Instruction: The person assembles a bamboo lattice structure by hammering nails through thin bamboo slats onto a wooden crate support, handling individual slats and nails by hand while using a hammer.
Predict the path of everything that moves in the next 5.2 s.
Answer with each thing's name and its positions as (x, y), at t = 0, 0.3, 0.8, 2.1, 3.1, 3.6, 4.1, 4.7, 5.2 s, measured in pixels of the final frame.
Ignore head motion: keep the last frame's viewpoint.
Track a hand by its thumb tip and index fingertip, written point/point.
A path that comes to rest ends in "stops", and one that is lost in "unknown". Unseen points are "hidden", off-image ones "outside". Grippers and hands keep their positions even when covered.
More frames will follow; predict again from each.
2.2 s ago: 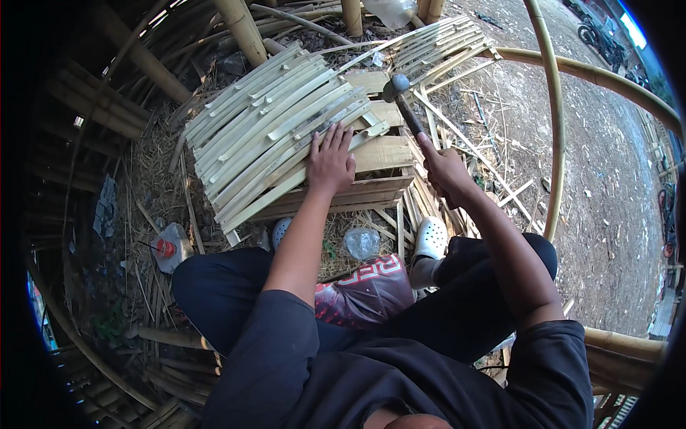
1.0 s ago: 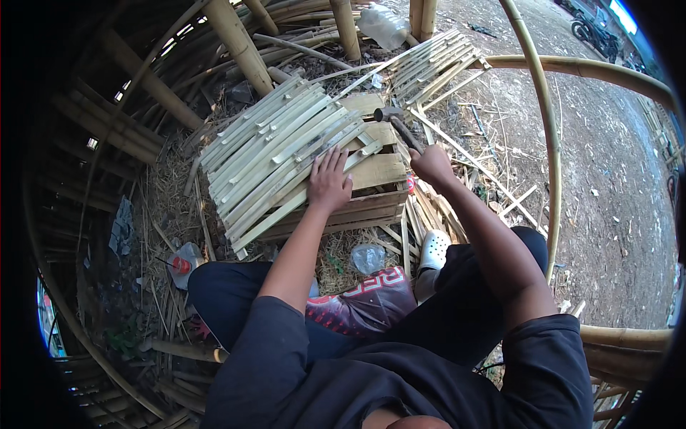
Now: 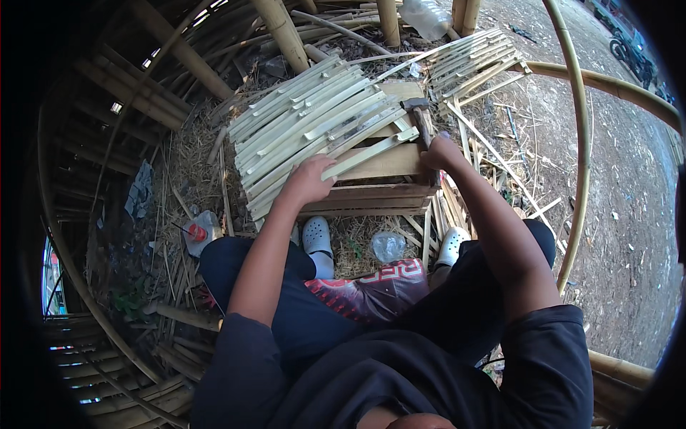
clear plastic bag of nails: (388, 247) (388, 247) (388, 247) (359, 232) (336, 198) (335, 201) (338, 199) (373, 228) (388, 240)
left hand: (336, 180)/(334, 162) (259, 219)/(254, 202) (270, 252)/(272, 256) (335, 238)/(321, 216) (320, 199)/(327, 179) (328, 203)/(320, 173) (333, 204)/(328, 178) (357, 228)/(360, 221) (372, 225)/(365, 210)
right hand: (425, 158)/(437, 153) (422, 158)/(439, 149) (373, 177)/(390, 172) (355, 218)/(352, 214) (365, 186)/(342, 185) (355, 202)/(354, 192) (364, 196)/(365, 192) (388, 213)/(388, 213) (386, 205)/(383, 203)

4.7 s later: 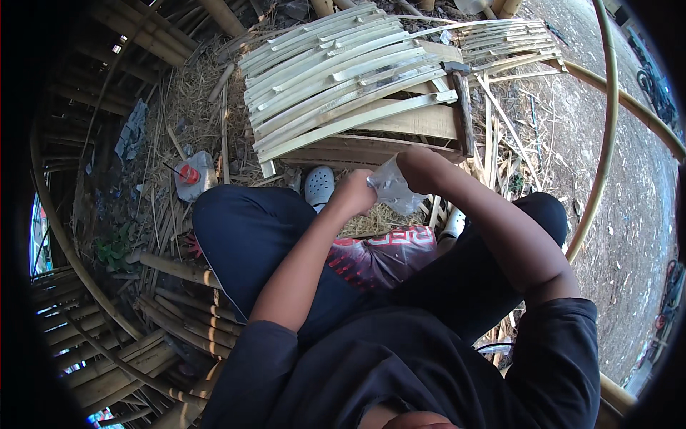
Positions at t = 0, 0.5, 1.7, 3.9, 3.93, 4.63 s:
hammer with wooden handle: (463, 97) (463, 97) (463, 96) (480, 50) (484, 51) (437, 82)
clear plastic bag of nails: (394, 188) (403, 207) stops
left hand: (374, 186)/(377, 178) (391, 184)/(384, 168) (356, 143)/(359, 135) (260, 176)/(262, 177) (260, 176)/(261, 177) (259, 170)/(258, 169)
right hand: (411, 175)/(411, 174) (412, 165)/(407, 162) (463, 124)/(475, 117) (483, 90)/(485, 86) (486, 91)/(488, 87) (446, 130)/(443, 123)

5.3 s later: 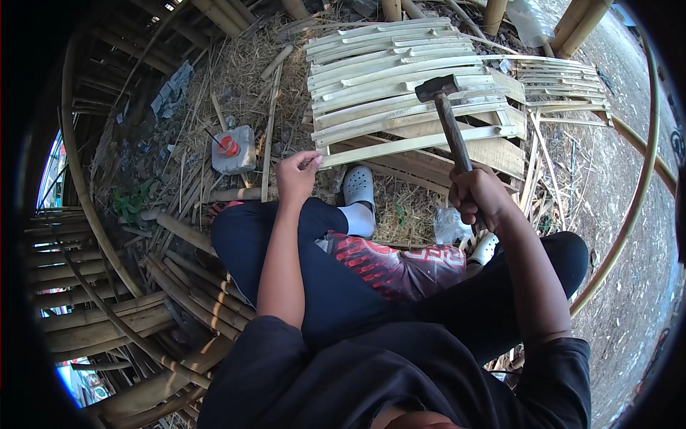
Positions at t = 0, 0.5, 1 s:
hammer with wooden handle: (450, 129) (399, 138) (383, 143)
right hand: (461, 187)/(459, 182) (419, 199)/(418, 193) (402, 196)/(402, 194)

